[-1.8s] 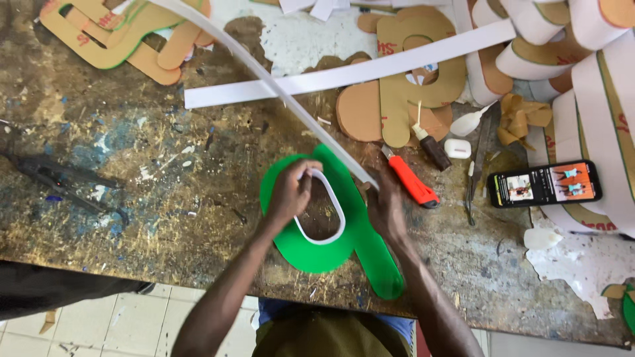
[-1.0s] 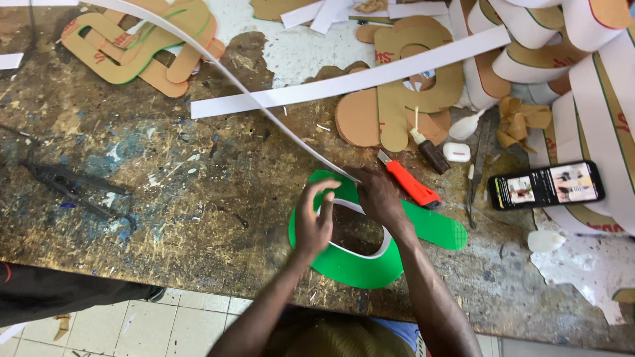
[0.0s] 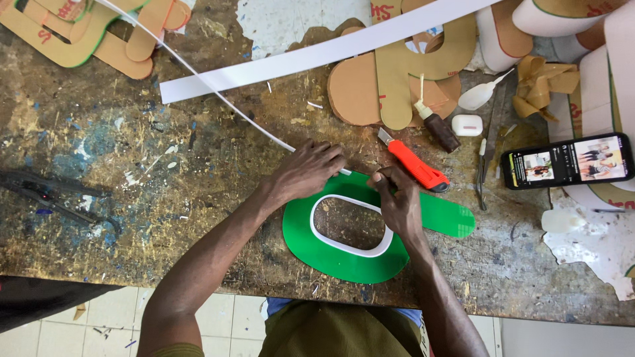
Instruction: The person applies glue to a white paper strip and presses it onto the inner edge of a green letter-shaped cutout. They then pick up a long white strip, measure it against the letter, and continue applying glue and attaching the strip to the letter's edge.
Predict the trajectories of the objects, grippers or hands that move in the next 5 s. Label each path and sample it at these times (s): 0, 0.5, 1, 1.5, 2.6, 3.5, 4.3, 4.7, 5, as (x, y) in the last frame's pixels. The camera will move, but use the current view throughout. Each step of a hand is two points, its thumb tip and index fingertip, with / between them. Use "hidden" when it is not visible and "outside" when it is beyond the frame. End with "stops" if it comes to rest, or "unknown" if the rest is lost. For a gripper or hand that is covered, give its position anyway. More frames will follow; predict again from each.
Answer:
long curved white strip: (203, 81) (214, 91) (219, 96) (222, 97) (224, 101) (214, 87) (209, 85) (224, 91) (232, 95)
small white glue bottle: (478, 95) (478, 95) (478, 95) (478, 95) (478, 95) (478, 95) (448, 129) (403, 174) (412, 194)
left hand: (329, 170)/(341, 165) (338, 171)/(343, 166) (340, 171)/(343, 164) (342, 170)/(346, 163) (340, 171)/(345, 161) (339, 172)/(344, 163) (334, 172)/(346, 164) (325, 171)/(345, 164) (327, 170)/(344, 164)
right hand: (375, 175)/(369, 181) (373, 181)/(369, 181) (393, 184)/(389, 186) (399, 185)/(398, 183) (392, 186)/(390, 185) (395, 186)/(394, 187) (429, 132)/(449, 111) (388, 175)/(407, 162) (402, 191)/(413, 182)

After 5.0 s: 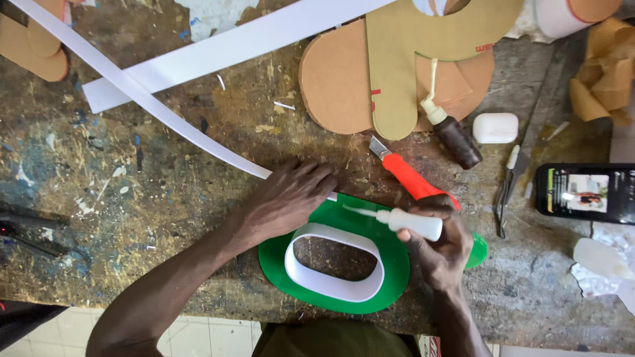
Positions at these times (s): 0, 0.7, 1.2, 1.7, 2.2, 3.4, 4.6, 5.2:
long curved white strip: (164, 113) (178, 124) (179, 127) (180, 123) (169, 128) (167, 117) (164, 118) (148, 117)
small white glue bottle: (412, 224) (378, 234) (363, 239) (364, 242) (394, 238) (345, 159) stops
brown spray bottle with cream nozzle: (454, 138) (454, 138) (454, 138) (454, 138) (454, 138) (454, 138) (454, 138) (435, 191)
left hand: (305, 194)/(326, 184) (320, 193)/(326, 187) (308, 194)/(331, 180) (308, 188)/(332, 176) (302, 191)/(326, 180) (305, 196)/(327, 184) stops
right hand: (398, 230)/(413, 214) (362, 240)/(379, 225) (356, 237)/(362, 232) (356, 239)/(361, 236) (379, 240)/(397, 231) (361, 193)/(365, 184) (379, 182)/(377, 183) (414, 201)/(421, 193)

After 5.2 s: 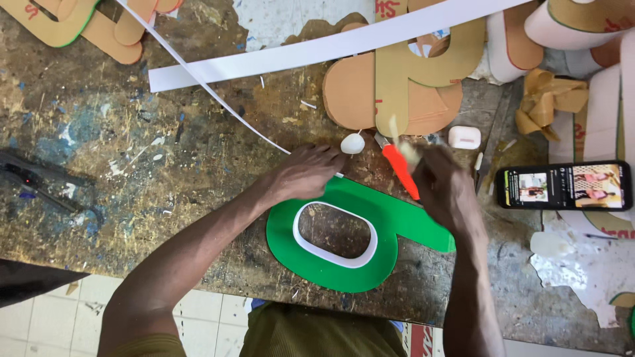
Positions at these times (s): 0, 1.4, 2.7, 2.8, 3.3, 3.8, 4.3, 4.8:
long curved white strip: (208, 89) (208, 95) (200, 90) (204, 87) (203, 84) (215, 88) (210, 97) (217, 109)
small white glue bottle: (352, 144) (352, 144) (352, 144) (352, 144) (352, 144) (352, 144) (352, 144) (370, 168)
brown spray bottle with cream nozzle: (421, 167) (372, 192) (449, 167) stops
left hand: (317, 173)/(336, 165) (331, 184)/(337, 169) (321, 170)/(332, 165) (316, 171)/(325, 167) (295, 168)/(311, 160) (308, 164)/(309, 162) (300, 173)/(313, 167) (299, 167)/(312, 161)
right hand: (405, 167)/(410, 163) (353, 180)/(366, 200) (340, 180)/(338, 176) (342, 179)/(338, 175) (342, 182)/(341, 179) (346, 174)/(341, 175) (357, 160)/(373, 147) (360, 176)/(367, 153)

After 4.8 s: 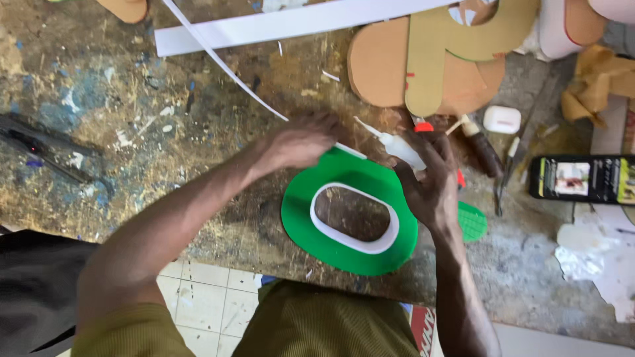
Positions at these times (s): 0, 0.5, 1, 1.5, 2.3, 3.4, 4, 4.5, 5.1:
green letter-shaped cutout: (375, 182) (375, 182) (375, 182) (375, 182) (375, 182) (375, 182) (375, 182) (375, 202) (368, 204)
long curved white strip: (233, 76) (232, 76) (237, 76) (237, 77) (232, 74) (226, 72) (224, 70) (232, 60) (237, 60)
small white glue bottle: (401, 150) (367, 188) (359, 177) (361, 179) (379, 190) (409, 165) (385, 132) stops
left hand: (319, 143)/(333, 137) (313, 139)/(334, 132) (318, 136)/(337, 131) (320, 139)/(338, 131) (320, 141)/(337, 131) (326, 145)/(331, 140) (329, 147)/(338, 135) (342, 153)/(346, 151) (327, 158)/(352, 151)
right hand: (390, 157)/(400, 133) (357, 190)/(368, 179) (348, 178)/(358, 168) (351, 179)/(361, 168) (370, 191)/(381, 180) (392, 170)/(414, 160) (389, 170)/(397, 160) (397, 191)/(397, 189) (361, 159)/(360, 160)

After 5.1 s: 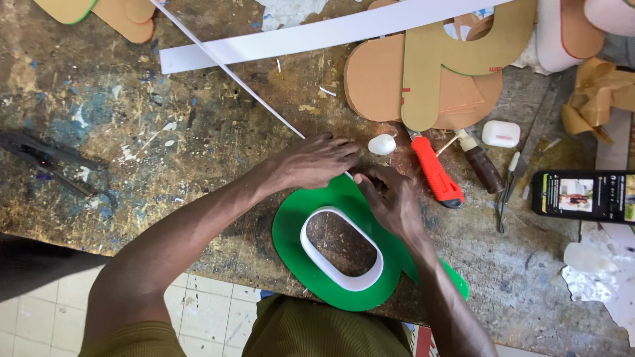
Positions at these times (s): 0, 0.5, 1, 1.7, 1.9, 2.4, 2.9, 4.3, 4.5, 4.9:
green letter-shaped cutout: (365, 216) (364, 208) (362, 212) (364, 219) (364, 219) (364, 219) (364, 219) (356, 209) stops
long curved white strip: (233, 75) (247, 82) (242, 83) (240, 82) (241, 83) (237, 83) (231, 85) (229, 72) (220, 74) (218, 71)
brown spray bottle with cream nozzle: (481, 165) (481, 165) (481, 165) (481, 165) (481, 165) (478, 156) (390, 211) (479, 157) stops
left hand: (324, 170)/(349, 163) (331, 173)/(349, 163) (332, 168)/(340, 162) (334, 164)/(337, 161) (332, 165)/(337, 163) (329, 162)/(341, 159) (325, 161)/(340, 160) (316, 160)/(330, 150) (313, 153)/(318, 150) (331, 152)/(336, 150)
right hand: (356, 172)/(355, 172) (350, 180)/(356, 168) (351, 180)/(355, 168) (347, 184)/(362, 169) (349, 183)/(363, 168) (468, 164)/(483, 141) (369, 220)/(372, 208) (355, 187)/(353, 187) (357, 187)/(352, 189) (367, 187)/(363, 189)

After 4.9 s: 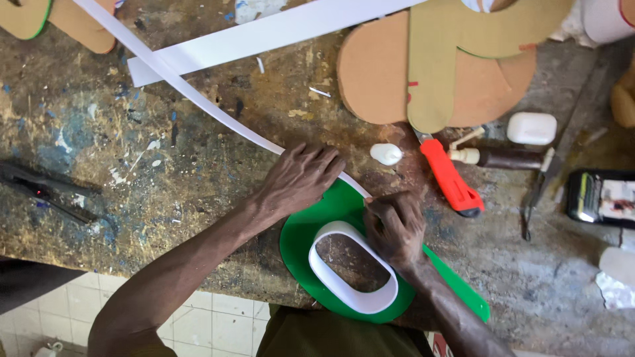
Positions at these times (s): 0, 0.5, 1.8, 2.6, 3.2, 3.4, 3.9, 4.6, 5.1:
green letter-shaped cutout: (359, 224) (366, 220) (322, 242) stops
long curved white strip: (189, 91) (197, 91) (202, 87) (193, 81) (146, 104) (138, 114) (144, 146) (151, 162) (146, 161)
left hand: (328, 166)/(334, 163) (352, 146)/(359, 135) (324, 170)/(342, 167) (329, 170)/(344, 167) (295, 170)/(308, 162) (302, 179)/(312, 164) (308, 177)/(321, 160) (305, 184)/(320, 170) (306, 187)/(321, 173)
right hand: (371, 204)/(366, 207) (385, 210)/(380, 195) (341, 236)/(337, 219) (345, 192)/(362, 187) (340, 195)/(349, 188) (338, 195)/(348, 185) stops

